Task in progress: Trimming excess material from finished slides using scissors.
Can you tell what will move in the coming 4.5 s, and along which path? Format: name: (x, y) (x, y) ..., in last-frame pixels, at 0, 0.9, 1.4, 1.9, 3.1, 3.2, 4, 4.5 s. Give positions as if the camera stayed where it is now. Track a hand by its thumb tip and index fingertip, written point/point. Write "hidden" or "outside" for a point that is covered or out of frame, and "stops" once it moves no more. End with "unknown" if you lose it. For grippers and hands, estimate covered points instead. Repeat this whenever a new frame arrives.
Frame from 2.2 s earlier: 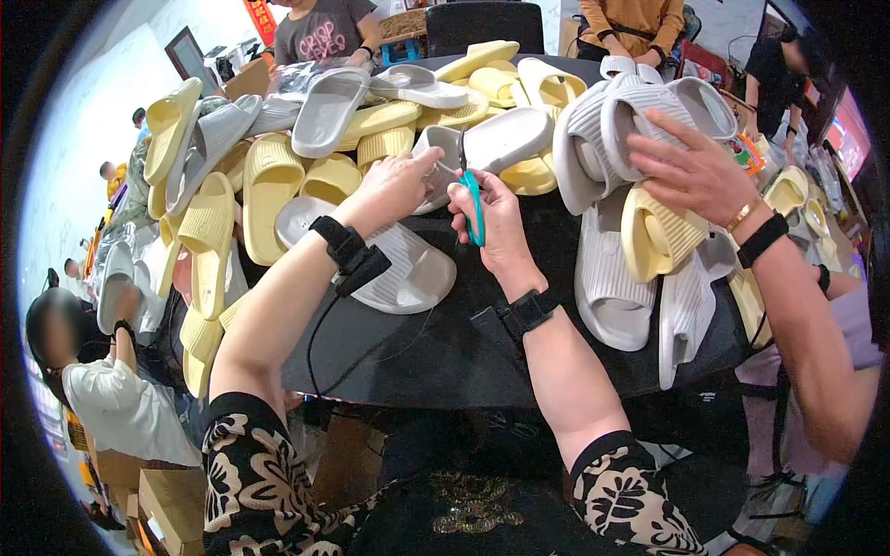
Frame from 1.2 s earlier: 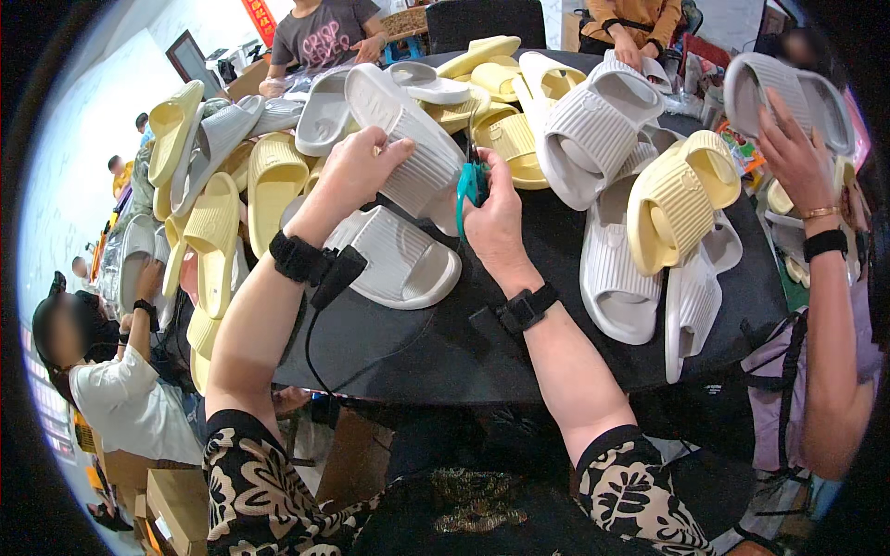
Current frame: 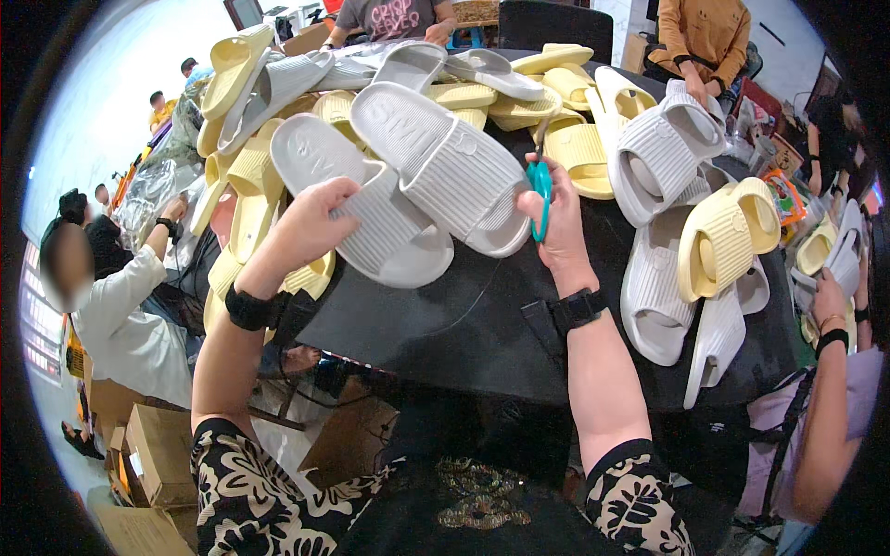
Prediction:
teal-handled scissors: (540, 181) (504, 205) (485, 218) (494, 210) (519, 180) (514, 182) (571, 164) (579, 166)
light grey ribbed slide: (445, 167) (405, 180) (411, 186) (422, 186) (433, 277) (432, 280) (409, 254) hidden
light grey ribbed slide: (362, 206) (310, 142) (325, 151) (328, 147) (390, 193) (390, 196) (470, 154) (478, 186)
left hand: (352, 225)/(363, 201) (368, 186)/(349, 148) (392, 194)/(358, 158) (398, 201)/(365, 164) (397, 268)/(403, 219) (395, 270)/(403, 216) (348, 253)/(380, 230) (345, 241)/(370, 233)
right hand: (520, 193)/(532, 159) (484, 215)/(499, 171) (476, 234)/(484, 202) (488, 216)/(493, 191) (497, 184)/(529, 155) (492, 185)/(523, 155) (554, 162)/(573, 144) (563, 164)/(588, 140)

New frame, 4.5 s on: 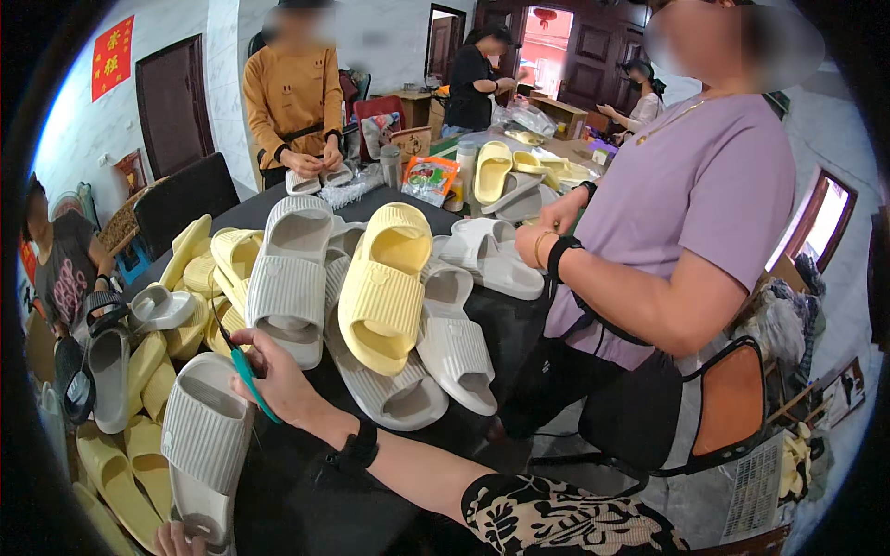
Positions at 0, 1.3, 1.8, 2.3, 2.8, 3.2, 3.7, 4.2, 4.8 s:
teal-handled scissors: (241, 366) (254, 382) (241, 383) (231, 420) (243, 431) (244, 441) (235, 431) (235, 432) (220, 460)
light grey ribbed slide: hidden (219, 445) (194, 444) (131, 321) (229, 192) (228, 225) stops
light grey ribbed slide: (206, 442) (205, 530) (185, 529) (118, 391) (221, 230) hidden hidden hidden hidden
black ribbed slide: (74, 378) (74, 378) (74, 378) (74, 378) (74, 378) (74, 378) (74, 378) (68, 389) (146, 469)
black ribbed slide: (104, 313) (104, 313) (104, 313) (104, 313) (104, 313) (104, 313) (104, 313) (97, 327) (165, 411)
left hand: outside/(196, 537) outside unknown
right hand: (229, 378)/(231, 337) (240, 397)/(235, 378) (226, 385)/(221, 376) (215, 428)/(219, 423) (224, 440)/(226, 435) (219, 446)/(223, 441) (224, 444)/(223, 433) (222, 444)/(221, 431) (216, 470)/(204, 464)

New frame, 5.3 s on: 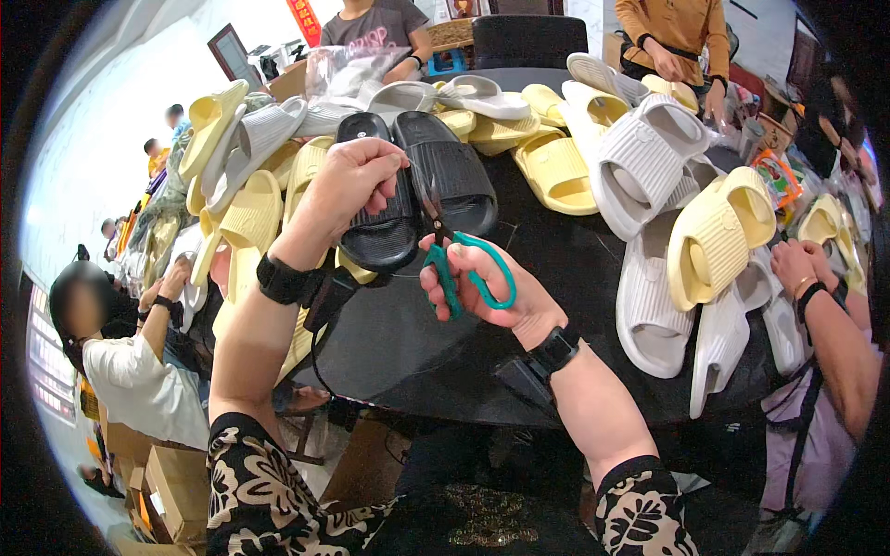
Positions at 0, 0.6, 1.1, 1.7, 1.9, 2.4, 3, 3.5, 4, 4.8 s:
teal-handled scissors: (453, 254) (473, 236) (495, 224) (511, 214) (513, 215) (517, 213) (512, 199) (478, 229) (477, 228) (506, 211)
black ribbed slide: (375, 202) (383, 203) (384, 201) (384, 201) (382, 206) (396, 189) (414, 110) (355, 141) (371, 171) (401, 207)
black ribbed slide: (446, 172) (453, 189) (453, 189) (453, 189) (453, 189) (466, 197) (435, 197) (412, 208) (402, 249) (393, 291)
thin clear plastic tie: (414, 170) (394, 146) (378, 389) hidden hidden hidden hidden hidden hidden hidden
left hand: (399, 158)/(406, 166) (373, 168)/(387, 175) (347, 392)/(364, 388) (344, 318)/(357, 275) (389, 216)/(395, 175) (434, 212)/(445, 196) (398, 147)/(404, 135) (385, 191)/(357, 161) (393, 235)/(368, 198) (390, 280)/(387, 234)
right hand: (452, 246)/(425, 246) (461, 228)/(452, 229) (486, 208)/(476, 210) (501, 197)/(498, 207) (500, 198)/(500, 208) (505, 195)/(502, 204) (494, 200)/(497, 185) (466, 243)/(483, 212) (462, 240)/(478, 209) (485, 216)/(506, 198)

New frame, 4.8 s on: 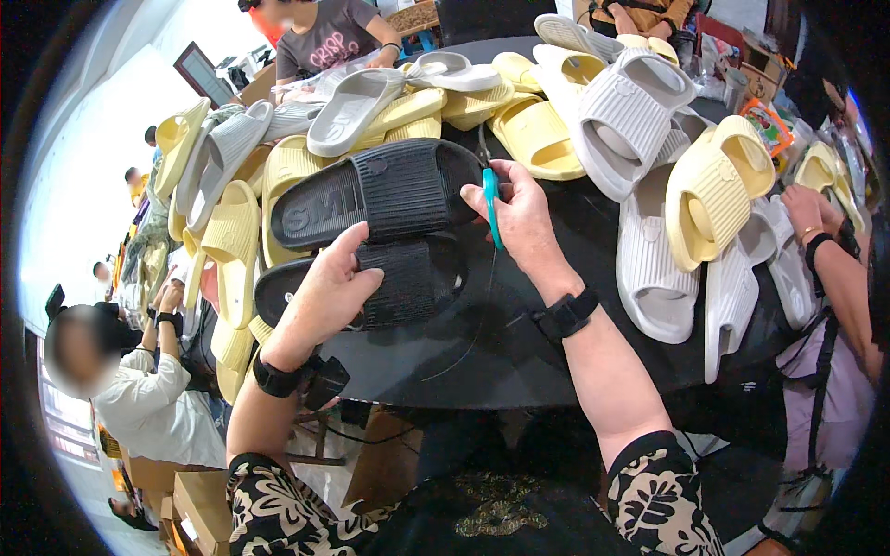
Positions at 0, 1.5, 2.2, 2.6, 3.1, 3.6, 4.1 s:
teal-handled scissors: (489, 185) (549, 177) (520, 183) (490, 210) (492, 198) (487, 201) hidden
black ribbed slide: (378, 195) (420, 134) (406, 210) (388, 233) (388, 213) (387, 94) (637, 74)
black ribbed slide: (378, 284) (317, 247) (288, 274) (300, 276) (295, 259) (300, 160) (603, 94)
left hand: (376, 272)/(369, 225) (306, 309)/(316, 306) (261, 298)/(256, 273) (255, 293)/(255, 285) (247, 286)/(252, 272) (233, 212)/(238, 210) (562, 106)/(570, 107)
right hand: (467, 192)/(488, 172) (530, 159)/(543, 144) (496, 185)/(505, 164) (467, 212)/(471, 192) (466, 201)/(471, 181) (468, 181)/(469, 191) (482, 198)/(480, 195)

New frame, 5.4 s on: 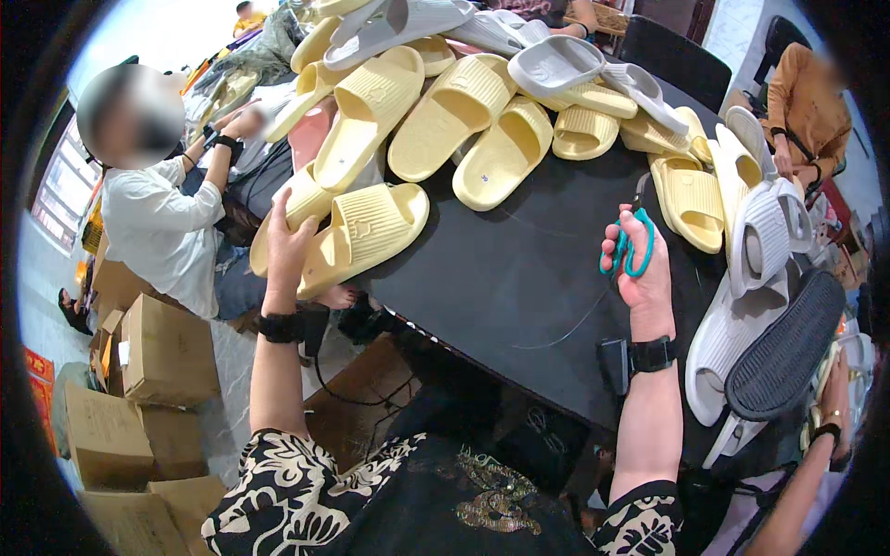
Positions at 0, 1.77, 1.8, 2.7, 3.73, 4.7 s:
teal-handled scissors: (633, 231) (602, 296) (601, 298) (609, 303) (616, 292) (594, 298)
yellow ribbed slide: (292, 211) (406, 194) (414, 192) (465, 190) (452, 188) (447, 189)
yellow ribbed slide: (362, 236) (487, 256) (492, 256) (542, 268) (536, 268) (527, 265)
left hand: (311, 219)/(292, 190) (421, 238)/(428, 220) (426, 235)/(434, 217) (492, 259)/(517, 251) (479, 248)/(494, 237) (471, 241)/(484, 231)
right hand: (627, 211)/(622, 210) (583, 314)/(591, 264) (581, 318)/(589, 267) (617, 305)/(572, 300) (610, 297)/(590, 279) (578, 309)/(588, 279)

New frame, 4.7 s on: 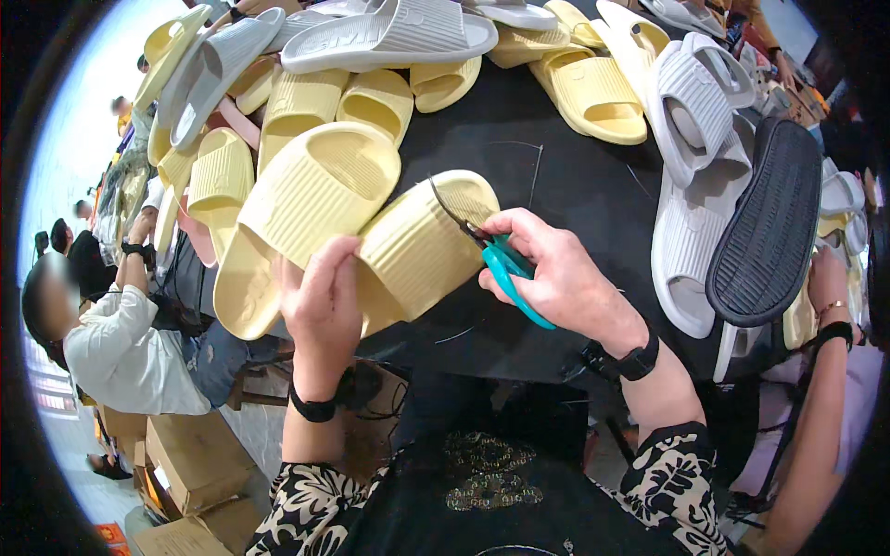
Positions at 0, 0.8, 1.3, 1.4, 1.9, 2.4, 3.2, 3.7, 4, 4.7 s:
teal-handled scissors: (501, 257) (528, 213) (526, 210) (527, 213) (524, 217) (510, 227) (558, 189) (570, 198) (560, 201) (589, 187)
yellow ribbed slide: (303, 215) (365, 194) (395, 208) (390, 217) (377, 223) (373, 221) (244, 204) (326, 156) (337, 153) (371, 118)
yellow ribbed slide: (414, 253) (456, 263) (453, 267) (452, 267) (453, 267) (443, 268) (443, 203) (456, 195) (457, 194) (487, 171)
left hand: (343, 258)/(348, 244) (402, 241)/(418, 220) (330, 237)/(347, 205) (295, 258)/(306, 226) (214, 373)/(222, 369) (291, 255)/(297, 244) (273, 275)/(270, 245) (415, 270)/(373, 237) (439, 260)/(387, 213) (485, 244)/(430, 186)
right hand: (485, 278)/(486, 239) (504, 224)/(520, 180) (507, 218)/(518, 185) (508, 219)/(519, 185) (513, 226)/(522, 192) (498, 241)/(502, 203) (536, 199)/(550, 168) (552, 199)/(554, 172) (543, 202)/(546, 174) (572, 188)/(579, 157)

